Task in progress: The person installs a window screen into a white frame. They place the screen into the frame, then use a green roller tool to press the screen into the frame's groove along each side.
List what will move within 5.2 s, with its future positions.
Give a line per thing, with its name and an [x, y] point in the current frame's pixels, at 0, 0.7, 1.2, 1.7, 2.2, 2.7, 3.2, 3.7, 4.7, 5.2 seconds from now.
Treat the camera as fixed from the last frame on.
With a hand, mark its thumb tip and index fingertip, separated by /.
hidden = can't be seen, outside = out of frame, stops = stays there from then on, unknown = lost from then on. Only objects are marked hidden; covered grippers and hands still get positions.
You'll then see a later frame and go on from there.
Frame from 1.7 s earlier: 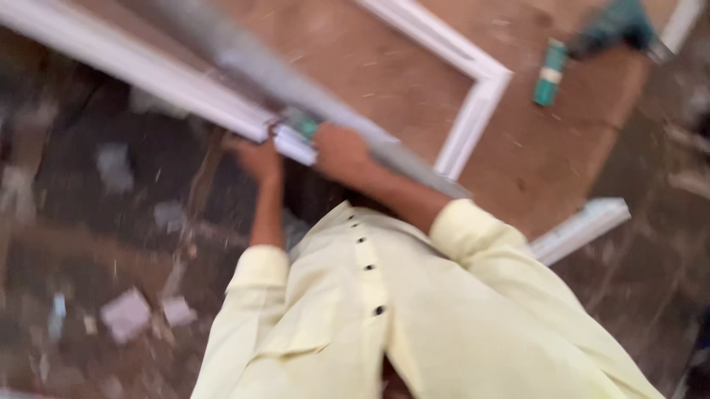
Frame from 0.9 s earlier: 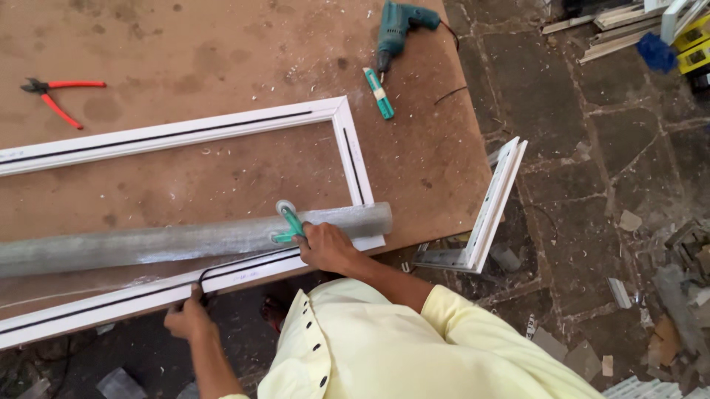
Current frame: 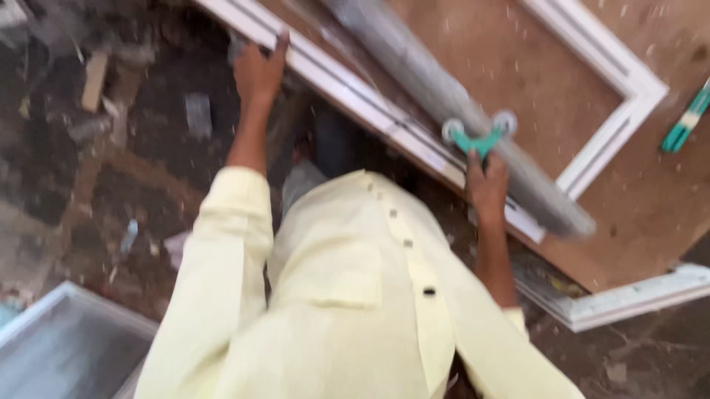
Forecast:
green spline roller tool: [478, 144] [486, 156] [469, 144] [440, 128] [439, 132] [368, 72] [369, 66] [344, 40] [318, 19] outside
black rubber spline cord: [305, 61] [375, 77] [362, 80] [352, 78] [346, 75] [340, 71] [324, 54] [326, 52] [274, 9] outside
left hand: [296, 34]/[277, 49] [350, 20]/[349, 37] [323, 28]/[311, 33] [319, 38]/[310, 47] unknown
right hand: [478, 153]/[478, 165] [478, 162]/[482, 166] [464, 151]/[474, 154] [451, 155]/[460, 150] [452, 159]/[462, 147] [386, 103]/[393, 87] [384, 97]/[395, 80] [359, 72]/[367, 58] [332, 49]/[346, 32] outside

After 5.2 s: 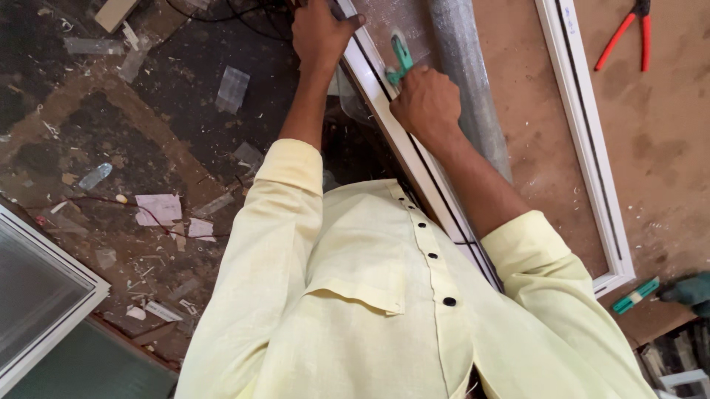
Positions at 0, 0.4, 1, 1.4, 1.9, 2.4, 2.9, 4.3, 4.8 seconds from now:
green spline roller tool: [401, 64] [392, 39] [388, 36] [382, 33] [383, 27] [382, 24] [383, 21] [383, 11] [383, 9]
black rubber spline cord: [372, 69] [370, 59] [376, 68] [377, 71] [373, 63] [359, 37] [353, 21] stops
left hand: [361, 17]/[338, 12] [367, 21]/outside [375, 40]/outside [376, 42]/outside [374, 40]/outside outside outside unknown
right hand: [406, 96]/[420, 86] [395, 72]/[410, 63] [396, 75]/[410, 58] [393, 73]/[409, 58] [385, 65]/[402, 50] [389, 64]/[406, 47] [388, 63]/[405, 48] [384, 45]/[401, 40] [388, 48]/[404, 40]

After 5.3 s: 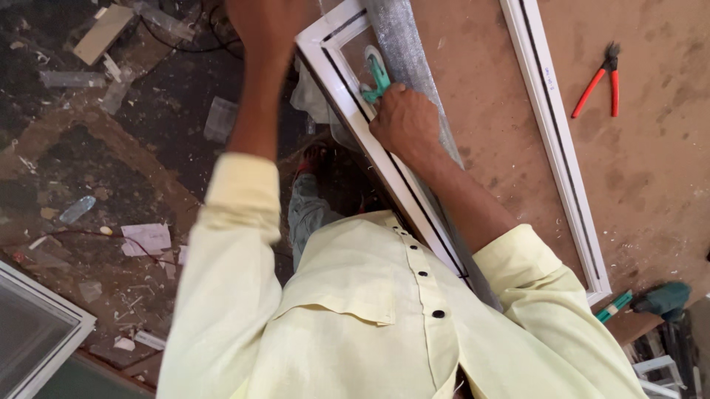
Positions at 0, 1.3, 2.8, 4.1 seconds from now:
green spline roller tool: [378, 81] [380, 63] [582, 370] [504, 298]
black rubber spline cord: [349, 91] [362, 93] [454, 282] [452, 278]
left hand: outside/[286, 13] [348, 64]/[341, 77] [433, 300]/[436, 273] [435, 289]/[430, 272]
right hand: [381, 110]/[398, 106] [383, 96]/[396, 87] [580, 367]/[565, 370] [498, 307]/[502, 311]

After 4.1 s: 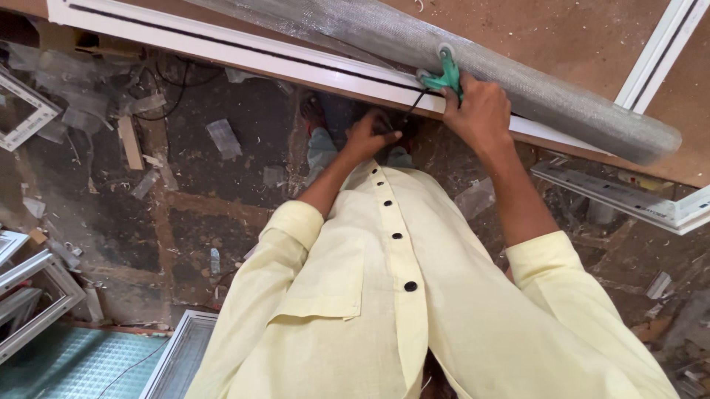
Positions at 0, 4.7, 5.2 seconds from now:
green spline roller tool: [446, 78] [318, 14] outside
right hand: [446, 94]/[462, 91] [333, 38]/[345, 26] [351, 26]/[360, 13]

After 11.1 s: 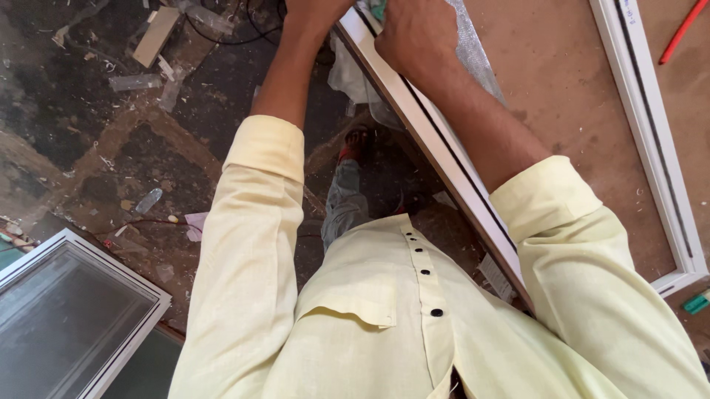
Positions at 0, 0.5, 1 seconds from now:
green spline roller tool: [378, 9] [410, 31] [557, 232]
right hand: [390, 32]/[398, 20] [425, 74]/[435, 50] [557, 258]/[572, 253]

